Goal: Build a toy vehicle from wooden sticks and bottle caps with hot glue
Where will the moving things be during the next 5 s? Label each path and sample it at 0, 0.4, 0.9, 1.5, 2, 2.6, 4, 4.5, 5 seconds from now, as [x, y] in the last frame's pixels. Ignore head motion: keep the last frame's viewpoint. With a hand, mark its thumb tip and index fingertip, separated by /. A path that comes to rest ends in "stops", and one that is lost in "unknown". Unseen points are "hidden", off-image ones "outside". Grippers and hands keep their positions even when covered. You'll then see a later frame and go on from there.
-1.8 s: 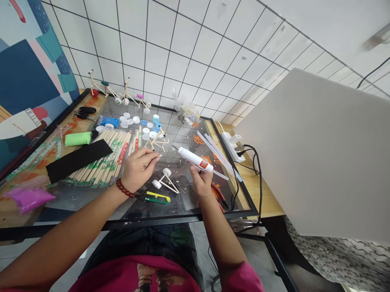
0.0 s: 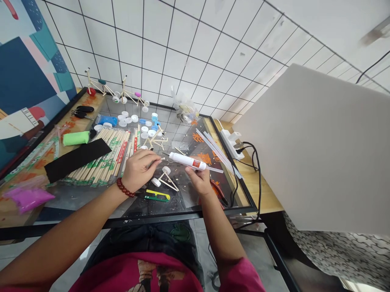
white hot glue gun: [189, 161] [192, 163] [212, 146] stops
short wooden stick piece: [162, 159] [159, 155] [160, 157] [159, 155] [156, 154] [159, 158] [171, 142] [169, 143] [168, 144]
left hand: [159, 158]/[161, 160] [157, 156]/[159, 157] [159, 157]/[161, 159] [160, 157]/[160, 157] [161, 158]/[156, 157] [159, 158]/[158, 157] [152, 150]/[144, 133] stops
right hand: [185, 168]/[185, 163] [187, 168]/[187, 163] [207, 150]/[206, 147] [212, 159]/[219, 153] [157, 161]/[158, 158] [154, 156]/[159, 162] [170, 142]/[170, 143] stops

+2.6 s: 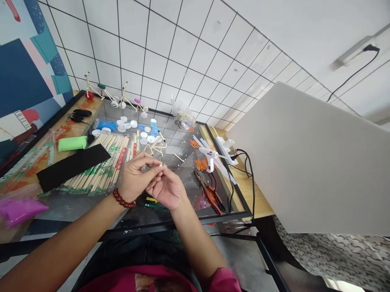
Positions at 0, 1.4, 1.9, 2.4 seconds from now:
short wooden stick piece: [162, 165] [170, 148] [169, 149] [168, 151]
left hand: [162, 165]/[161, 165] [153, 156]/[145, 140] stops
right hand: [157, 163]/[161, 169] [170, 148]/[170, 149] stops

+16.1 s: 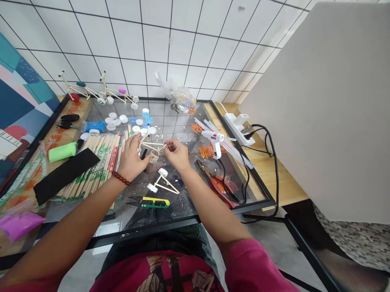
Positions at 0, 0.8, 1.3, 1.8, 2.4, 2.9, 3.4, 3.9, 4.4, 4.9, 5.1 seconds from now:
left hand: [149, 155]/[142, 133] [149, 155]/[142, 133] [149, 155]/[142, 133] [149, 155]/[142, 133] [149, 156]/[142, 133] [150, 156]/[140, 132] [155, 157]/[135, 129] [108, 136]/[115, 127] [122, 136]/[124, 130] stops

